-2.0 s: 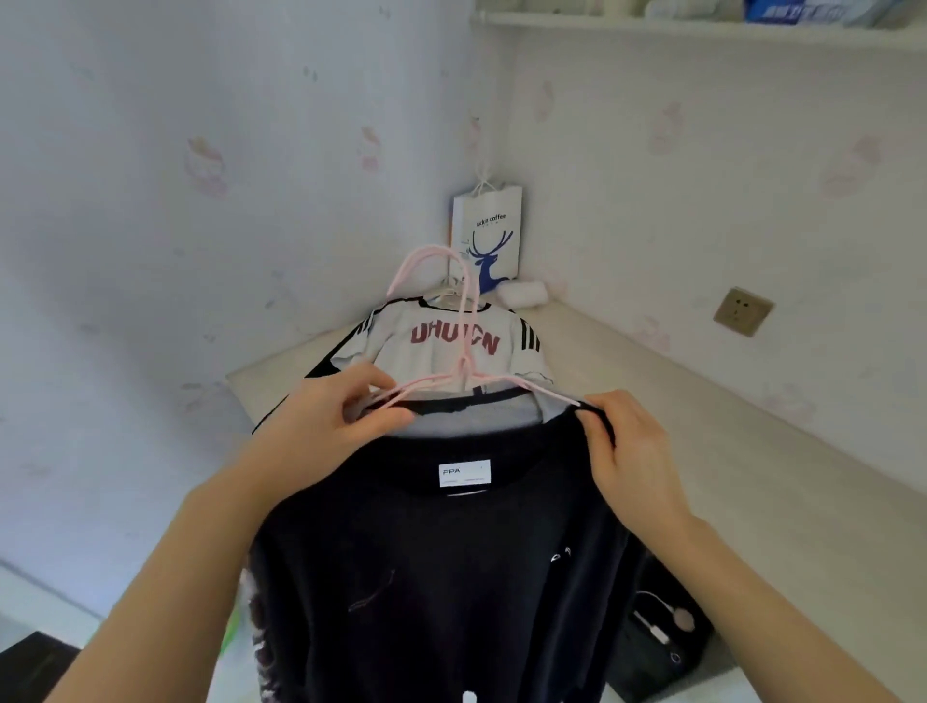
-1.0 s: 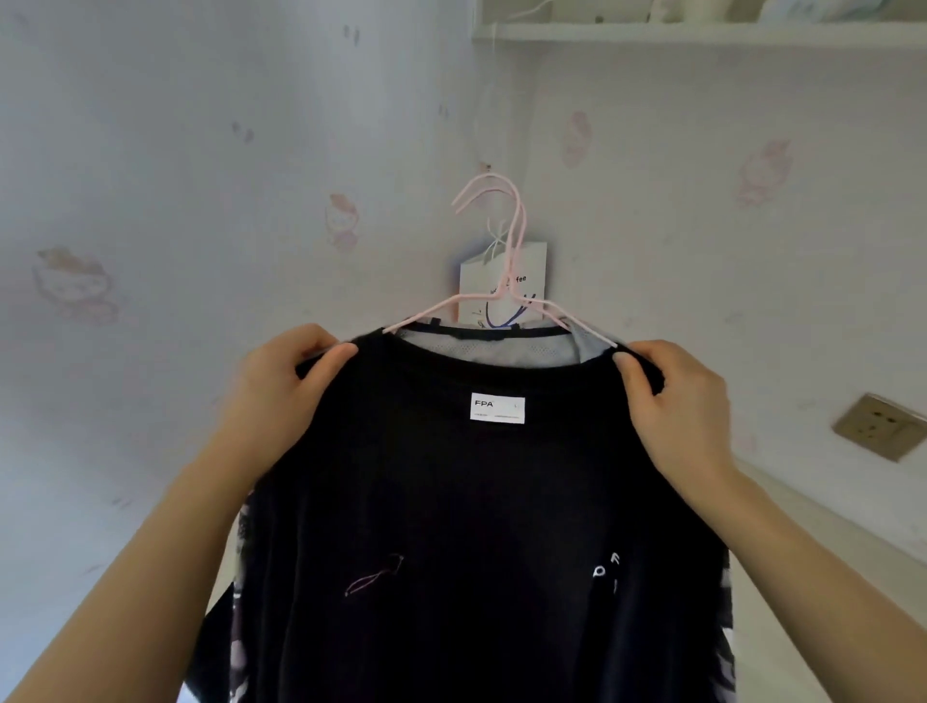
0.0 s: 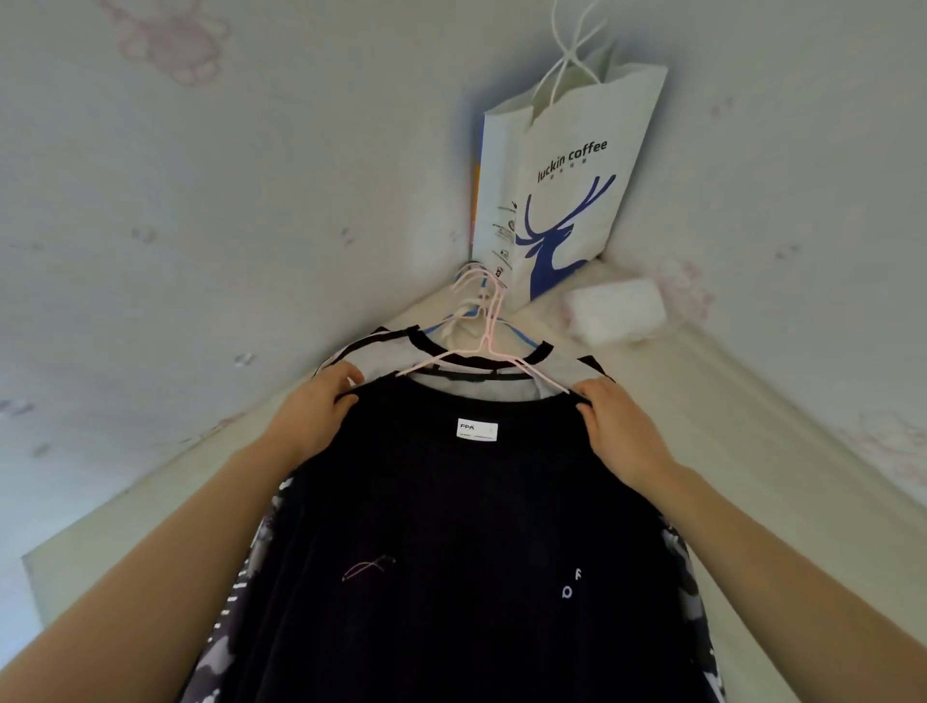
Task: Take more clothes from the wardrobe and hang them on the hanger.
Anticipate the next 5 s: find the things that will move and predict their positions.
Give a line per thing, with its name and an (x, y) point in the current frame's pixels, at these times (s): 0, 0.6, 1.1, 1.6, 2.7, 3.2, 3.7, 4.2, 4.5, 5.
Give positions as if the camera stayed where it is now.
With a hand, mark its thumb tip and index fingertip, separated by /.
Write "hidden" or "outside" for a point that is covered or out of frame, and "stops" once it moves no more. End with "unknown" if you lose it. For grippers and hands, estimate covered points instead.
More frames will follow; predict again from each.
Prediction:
black and camouflage shirts on pink hangers: (463, 544) (462, 482) (464, 488) (463, 486) (436, 564) (436, 564) (436, 564) (436, 564) (436, 564) hidden
left hand: (351, 398)/(357, 385) (351, 316)/(357, 308) (362, 349)/(367, 342) (360, 355)/(366, 339) (379, 634)/(394, 577) outside outside unknown
right hand: (578, 405)/(573, 398) (571, 320)/(569, 312) (561, 344)/(557, 335) (556, 361)/(557, 335) (538, 666)/(554, 607) outside outside unknown

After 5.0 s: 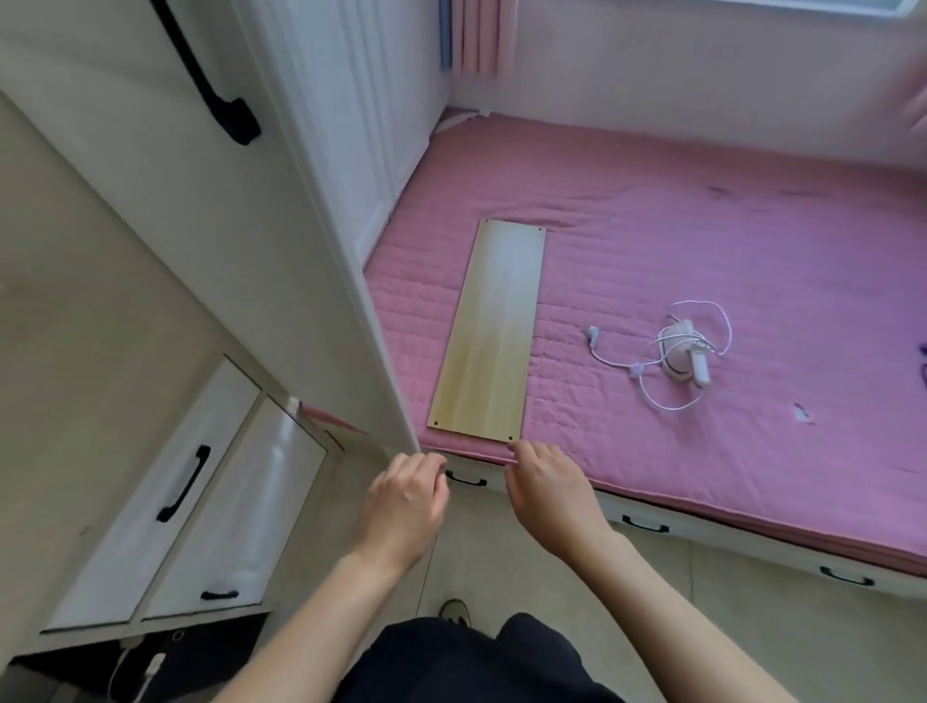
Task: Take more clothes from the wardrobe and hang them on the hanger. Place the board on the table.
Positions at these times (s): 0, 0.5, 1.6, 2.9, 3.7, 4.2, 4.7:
white printed T-shirt on blue hanger: hidden (174, 93) (174, 93) (166, 92) (137, 95) (156, 85) (211, 166)
dark gray shirt on pink hanger: hidden (225, 94) (225, 94) (209, 76) (203, 59) (204, 57) (247, 125)
left hand: (439, 477)/(444, 466) (465, 357)/(466, 348) (267, 15)/(249, 4) outside outside outside outside
right hand: (516, 470)/(516, 465) (519, 338)/(515, 331) (339, 35)/(322, 19) outside outside outside outside

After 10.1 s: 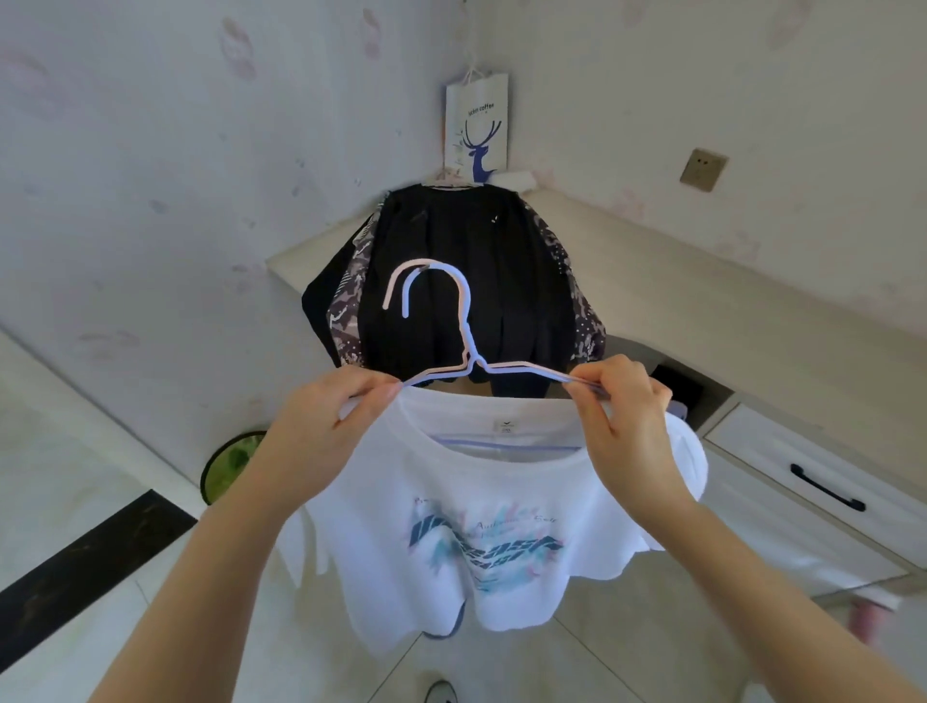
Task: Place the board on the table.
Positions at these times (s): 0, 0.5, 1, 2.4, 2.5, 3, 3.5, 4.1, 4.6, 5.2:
white printed T-shirt on blue hanger: (485, 515) (476, 463) (470, 368) (459, 222) (461, 234) (462, 289) (458, 325) (457, 315) (458, 301) (454, 319)
left hand: (391, 383)/(405, 387) (396, 324)/(396, 328) (417, 174)/(418, 183) (403, 29)/(403, 33) (408, 56)/(409, 60) (418, 148)/(417, 153) (410, 199)/(404, 198) (393, 184)/(390, 188) (396, 163)/(393, 169) (396, 192)/(393, 198)
right hand: (579, 385)/(568, 393) (572, 328)/(564, 323) (593, 195)/(579, 201) (512, 36)/(511, 38) (507, 58)/(507, 62) (495, 147)/(496, 151) (498, 195)/(500, 197) (502, 175)/(503, 183) (504, 162)/(507, 166) (505, 192)/(502, 190)

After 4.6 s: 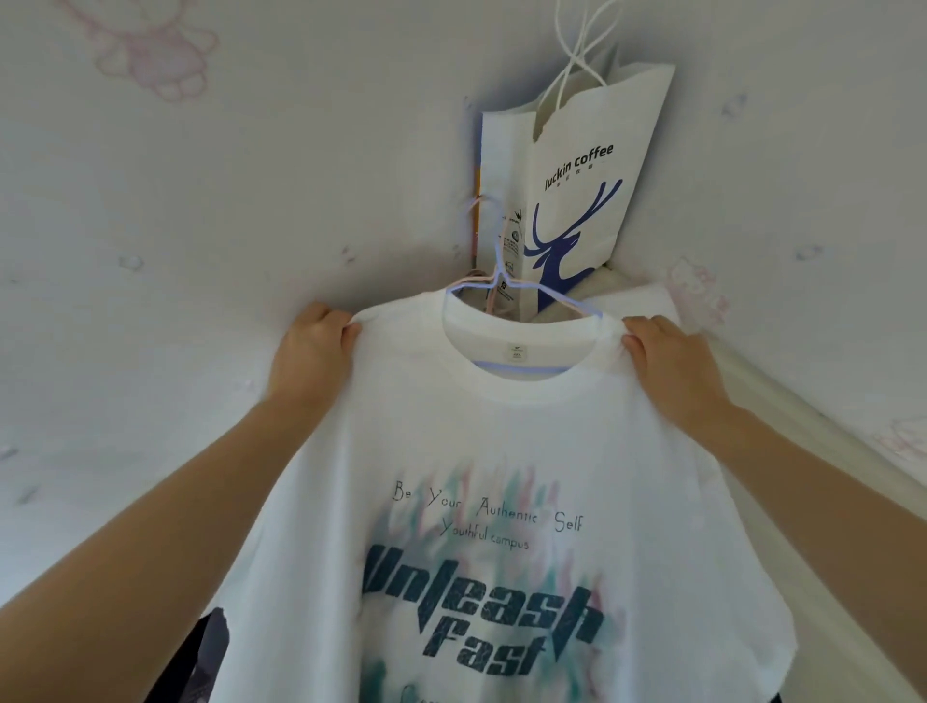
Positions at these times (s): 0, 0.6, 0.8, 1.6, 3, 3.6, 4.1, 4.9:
white printed T-shirt on blue hanger: (485, 515) (476, 525) (474, 528) (496, 560) (496, 560) hidden hidden hidden
left hand: (346, 324)/(340, 336) (357, 360)/(353, 369) (358, 371)/(359, 360) (370, 568)/(373, 532) unknown
right hand: (632, 331)/(632, 325) (613, 371)/(604, 355) (617, 377)/(606, 353) (593, 616)/(593, 549) unknown

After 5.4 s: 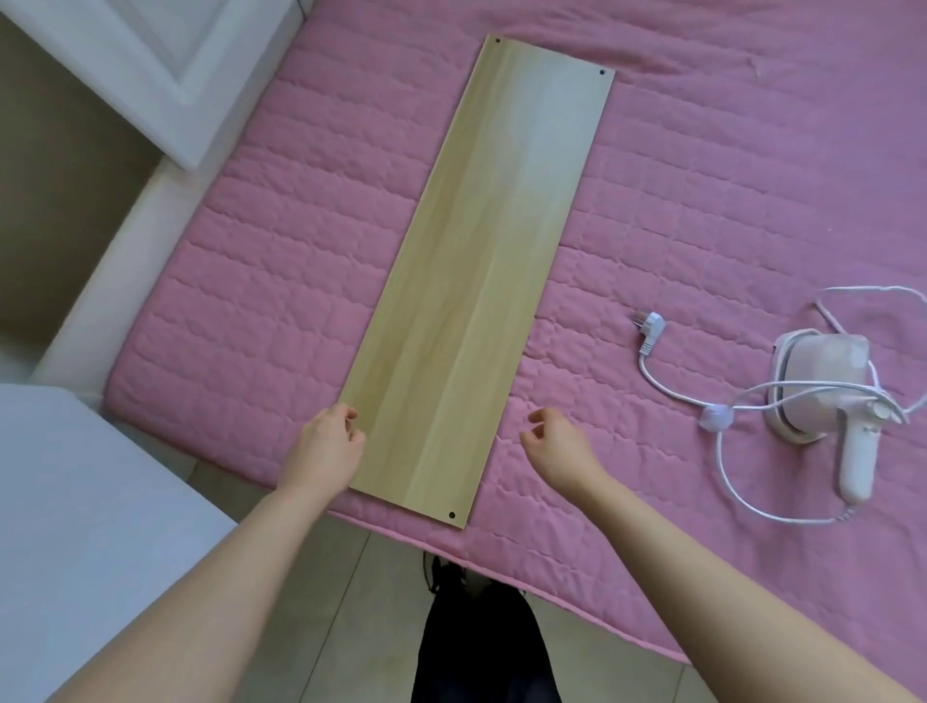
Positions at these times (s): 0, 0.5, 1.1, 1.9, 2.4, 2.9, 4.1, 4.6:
long wooden board: (478, 275) (476, 283) (482, 330) (480, 384) (480, 394) (450, 442) (503, 395) (450, 593)
left hand: (351, 427)/(350, 415) (368, 397)/(344, 381) (372, 453)/(357, 449) (367, 468)/(369, 450) (398, 421)/(379, 405) (383, 484)/(361, 475) (431, 521)/(437, 498) (387, 699)/(404, 663)
right hand: (534, 431)/(533, 418) (491, 403)/(496, 415) (514, 475)/(516, 473) (529, 461)/(523, 471) (523, 451)/(532, 461) (491, 545)/(496, 542) (464, 439)/(453, 444) (477, 589)/(453, 602)

